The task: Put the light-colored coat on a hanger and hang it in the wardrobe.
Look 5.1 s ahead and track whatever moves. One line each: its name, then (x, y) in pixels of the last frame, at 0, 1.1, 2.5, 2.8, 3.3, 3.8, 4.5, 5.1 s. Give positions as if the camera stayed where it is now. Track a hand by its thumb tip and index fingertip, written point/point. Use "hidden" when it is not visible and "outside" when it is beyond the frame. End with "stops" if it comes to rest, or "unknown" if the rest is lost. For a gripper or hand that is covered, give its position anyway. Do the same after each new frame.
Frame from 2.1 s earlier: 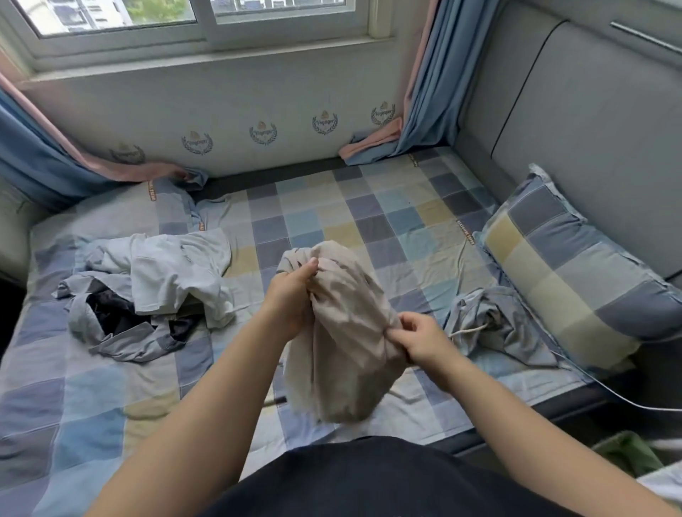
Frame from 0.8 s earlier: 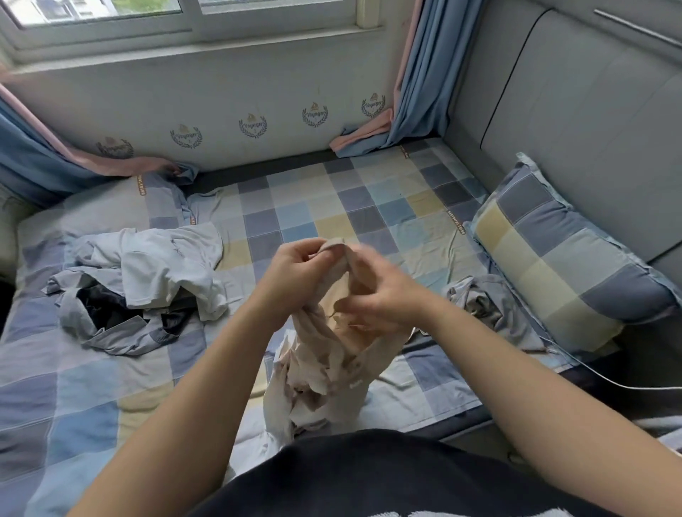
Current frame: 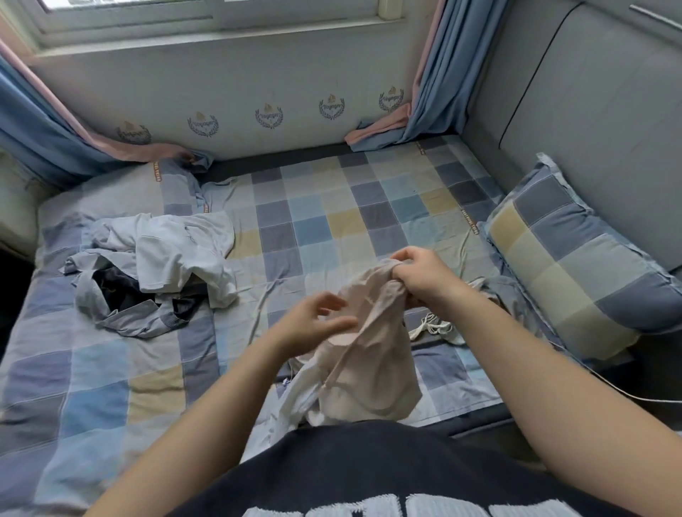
light beige zip-up hooded coat: (362, 357) (331, 342) (343, 341) (373, 336) (372, 332) (367, 348) (402, 329) (337, 334)
left hand: (360, 322)/(347, 307) (262, 234)/(275, 254) (268, 269)/(281, 272) (349, 324)/(313, 294) (359, 295)/(356, 292) (307, 294)/(310, 302) (363, 262)/(377, 263) (316, 267)/(345, 276)
right hand: (392, 272)/(385, 268) (402, 304)/(404, 315) (437, 306)/(426, 305) (407, 243)/(382, 240) (383, 277)/(397, 233) (432, 326)/(431, 323) (405, 228)/(412, 216) (377, 309)/(358, 328)

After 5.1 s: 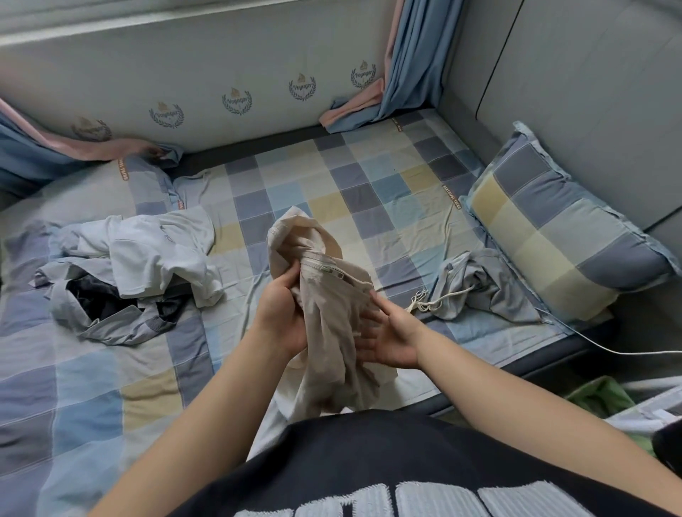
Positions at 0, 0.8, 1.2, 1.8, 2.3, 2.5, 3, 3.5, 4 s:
light beige zip-up hooded coat: (328, 325) (373, 335) (363, 342) (356, 350) (331, 391) (302, 399) outside hidden hidden
left hand: (300, 259)/(332, 265) (372, 258)/(384, 270) (354, 274)/(355, 280) (299, 337)/(316, 336) (257, 372)/(256, 387) (232, 356)/(239, 365) (283, 426)/(288, 429) unknown
right hand: (367, 295)/(350, 316) (380, 262)/(373, 246) (404, 266)/(402, 246) (414, 335)/(423, 330) (425, 384)/(409, 381) (385, 406)/(365, 413) outside unknown

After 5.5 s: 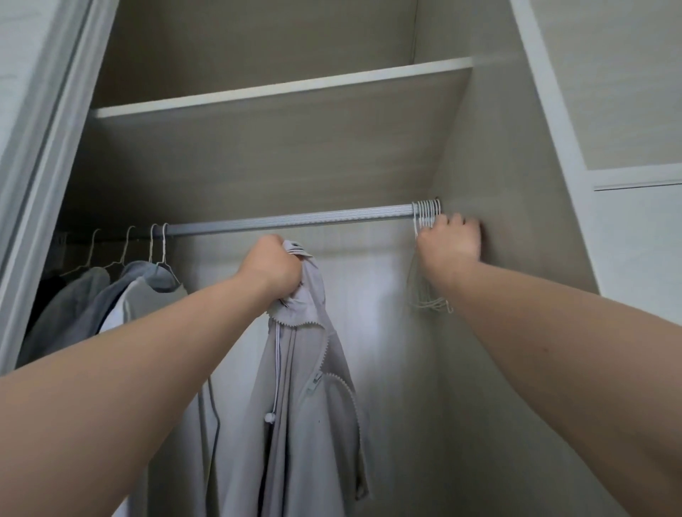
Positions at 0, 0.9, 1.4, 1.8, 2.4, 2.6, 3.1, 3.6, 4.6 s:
light beige zip-up hooded coat: (304, 394) (320, 424) outside hidden hidden hidden hidden hidden hidden
white wire hanger: hidden (372, 218) outside hidden hidden hidden hidden hidden hidden
left hand: (283, 258)/(292, 260) (296, 255)/(304, 263) (391, 318)/(385, 353) unknown
right hand: (435, 238)/(432, 229) (462, 211)/(449, 223) unknown

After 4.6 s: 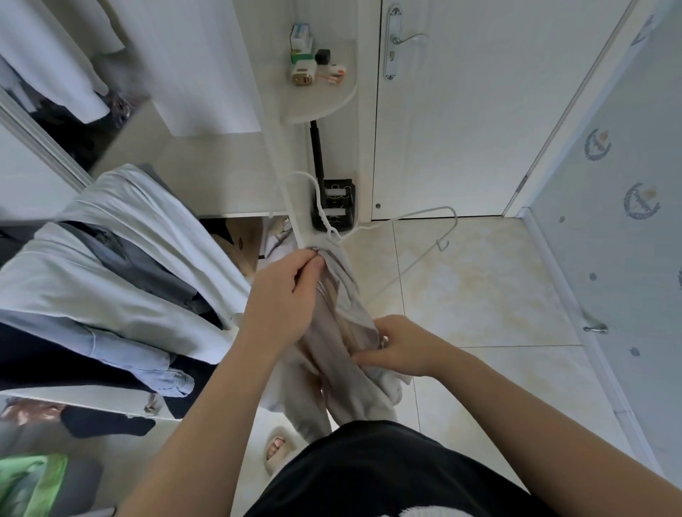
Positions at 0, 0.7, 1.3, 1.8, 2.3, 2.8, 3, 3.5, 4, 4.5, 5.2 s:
light beige zip-up hooded coat: (339, 357) (326, 363) (347, 359) (386, 355) (391, 362) (345, 332) (337, 329) (342, 324) (381, 334) (377, 357) (363, 357)
white wire hanger: (346, 245) (311, 296) (366, 284) (387, 309) (387, 293) (345, 253) (338, 249) (372, 261) (381, 259) (384, 297) (374, 283)
left hand: (317, 257)/(318, 282) (279, 298)/(281, 319) (338, 289)/(346, 288) (286, 252)/(294, 257) (339, 270)/(349, 271) (292, 252)/(305, 250) (285, 250)/(299, 246) (322, 258)/(336, 252) (362, 273)/(330, 258) (297, 244)/(304, 247) (323, 280)/(324, 286)
right hand: (351, 357)/(371, 357) (427, 311)/(429, 310) (360, 305)/(386, 302) (392, 307)/(405, 332) (366, 283)/(399, 309) (437, 313)/(432, 280) (465, 294)/(450, 292) (417, 243)/(405, 245) (382, 242)/(381, 261) (372, 286)/(377, 297) (374, 273)/(373, 289)

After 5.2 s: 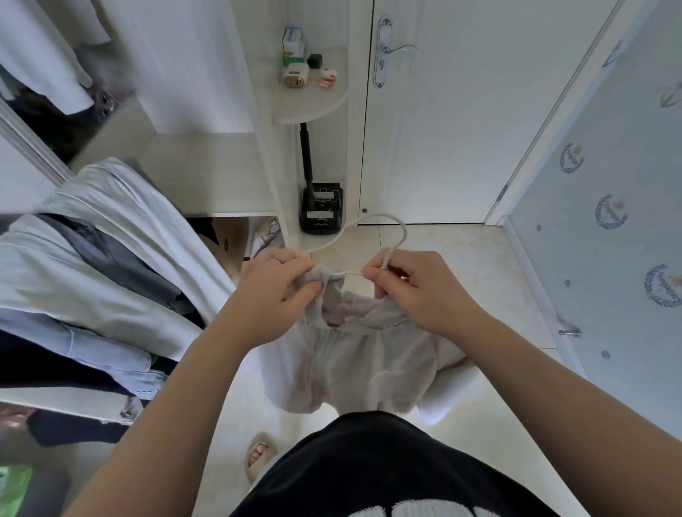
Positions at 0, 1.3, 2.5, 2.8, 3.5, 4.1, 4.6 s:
light beige zip-up hooded coat: (357, 352) (350, 312) (325, 285) (316, 291) (310, 297) (280, 189) outside
white wire hanger: (368, 279) (311, 228) (321, 187) (312, 187) (313, 162) outside outside
left hand: (317, 276)/(318, 282) (281, 238)/(292, 235) (243, 199)/(250, 204) (232, 196)/(243, 198) (240, 169)/(244, 159) outside/(168, 16) outside
right hand: (369, 269)/(368, 284) (421, 230)/(415, 245) (457, 171)/(446, 186) (421, 175)/(412, 178) (380, 182)/(394, 206) (380, 58)/(390, 86) outside

